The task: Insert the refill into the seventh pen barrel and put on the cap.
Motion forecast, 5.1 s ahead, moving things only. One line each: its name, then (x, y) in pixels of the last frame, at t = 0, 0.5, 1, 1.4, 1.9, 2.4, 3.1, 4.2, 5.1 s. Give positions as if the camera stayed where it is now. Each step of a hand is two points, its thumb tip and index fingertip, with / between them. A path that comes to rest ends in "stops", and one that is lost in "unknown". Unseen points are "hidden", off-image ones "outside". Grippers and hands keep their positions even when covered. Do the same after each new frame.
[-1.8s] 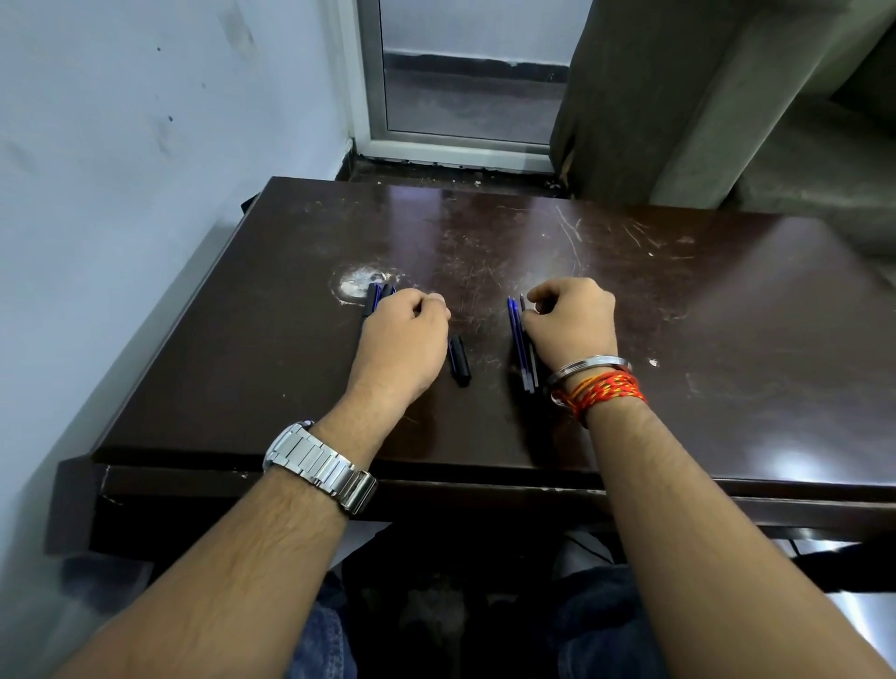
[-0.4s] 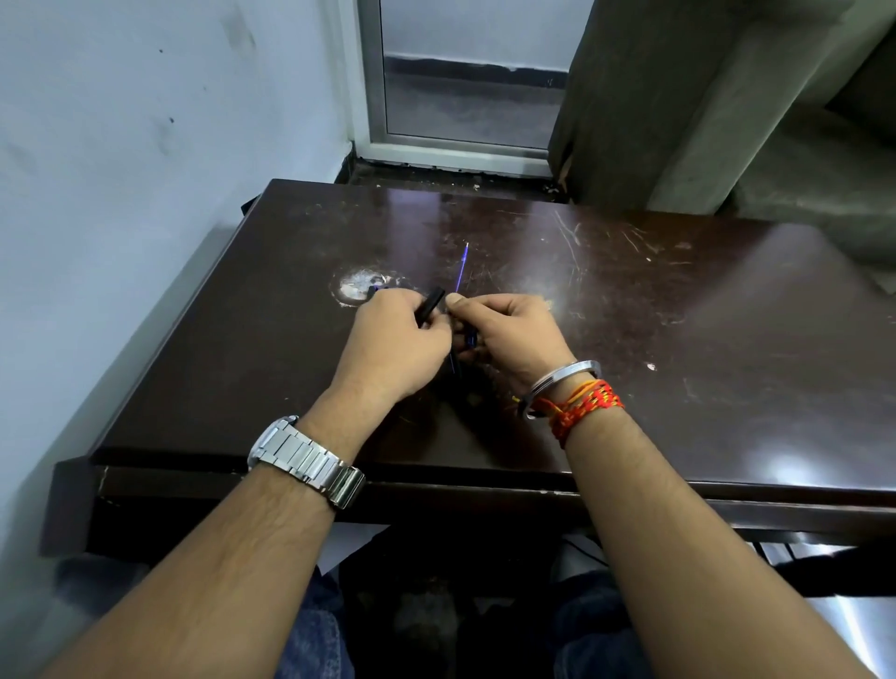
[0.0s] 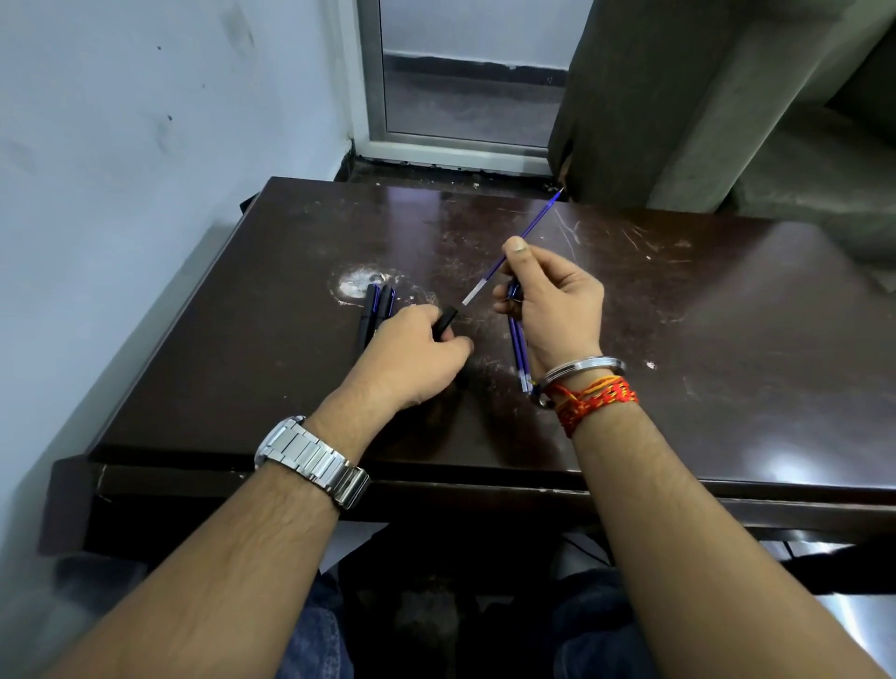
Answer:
black pen barrel: (442, 323) (448, 324) (441, 317) (438, 303) (450, 318) (448, 315) (445, 317) (444, 310) (443, 309)
blue ink refill: (510, 251) (506, 254) (468, 267) (457, 268) (479, 293) hidden hidden hidden hidden
blue-tipped pen grip section: (514, 291) (510, 294) (477, 330) (502, 292) (521, 256) (481, 279) (478, 281) (478, 276) (477, 273)
left hand: (465, 338)/(444, 349) (473, 337)/(453, 347) (471, 331)/(458, 336) (463, 289)/(466, 292) (471, 308)/(477, 323) (468, 307)/(476, 320) (464, 310)/(471, 336) (462, 303)/(473, 324) (465, 300)/(476, 318)
right hand: (510, 246)/(501, 256) (506, 248)/(495, 259) (450, 282)/(451, 307) (510, 274)/(492, 259) (522, 249)/(536, 234) (478, 277)/(484, 251) (472, 280)/(481, 256) (469, 283)/(475, 276) (464, 274)/(475, 277)

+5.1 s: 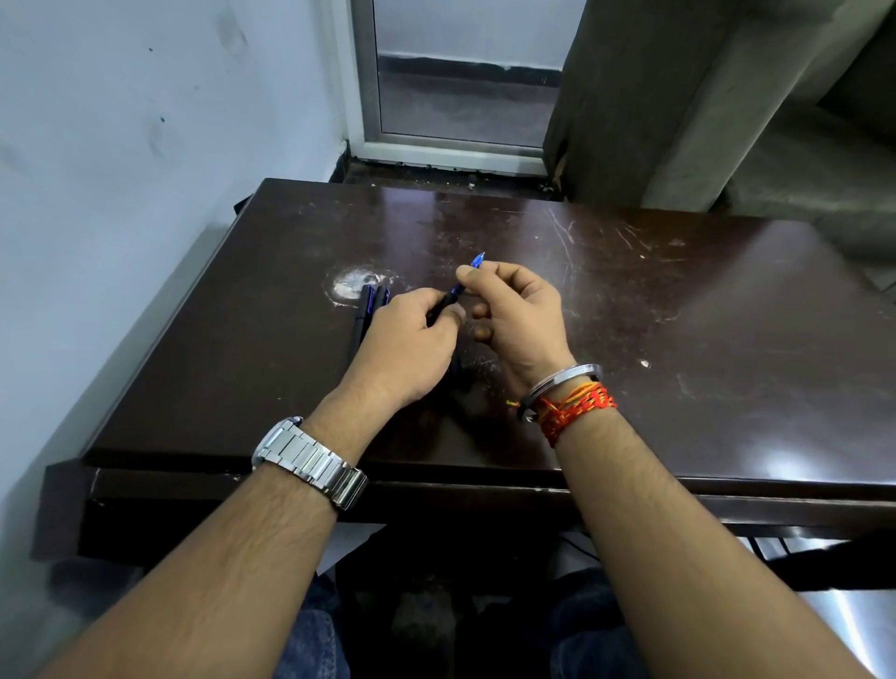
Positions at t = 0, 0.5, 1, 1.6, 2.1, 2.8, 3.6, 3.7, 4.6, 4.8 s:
black pen barrel: (437, 309) (437, 309) (438, 309) (438, 308) (438, 307) (441, 310) (423, 299) (426, 300) (457, 328) (443, 320)
blue-tipped pen grip section: (470, 273) (470, 274) (471, 274) (470, 273) (470, 271) (474, 273) (428, 267) (430, 267) hidden hidden
black pen cap: hidden hidden hidden hidden hidden hidden (455, 344) (462, 319) (480, 280) (480, 273)
left hand: (459, 300)/(470, 318) (458, 300)/(467, 320) (458, 300)/(470, 317) (457, 301)/(467, 318) (457, 300)/(468, 316) (458, 303)/(474, 318) (440, 306)/(434, 317) (442, 309)/(435, 320) (473, 328)/(481, 335) (463, 308)/(475, 317)
right hand: (458, 275)/(469, 277) (452, 279)/(471, 277) (453, 281)/(463, 276) (455, 282)/(469, 277) (455, 278)/(461, 274) (463, 276)/(460, 274) (442, 342)/(464, 355) (455, 313)/(466, 336) (484, 264)/(491, 255) (477, 264)/(476, 247)

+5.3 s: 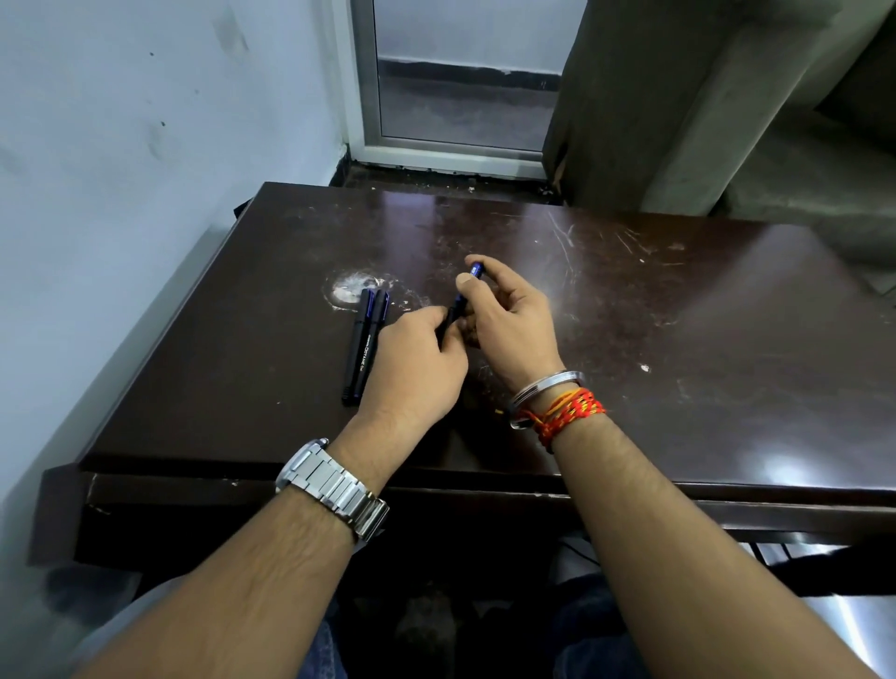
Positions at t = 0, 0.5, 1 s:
black pen barrel: (448, 322) (392, 327) (388, 328)
black pen cap: (469, 284) (396, 299) (391, 308)
left hand: (453, 321)/(457, 342) (406, 328)/(385, 327) (406, 334)/(377, 326)
right hand: (461, 278)/(459, 262) (461, 281)/(472, 276) (454, 293)/(463, 292)

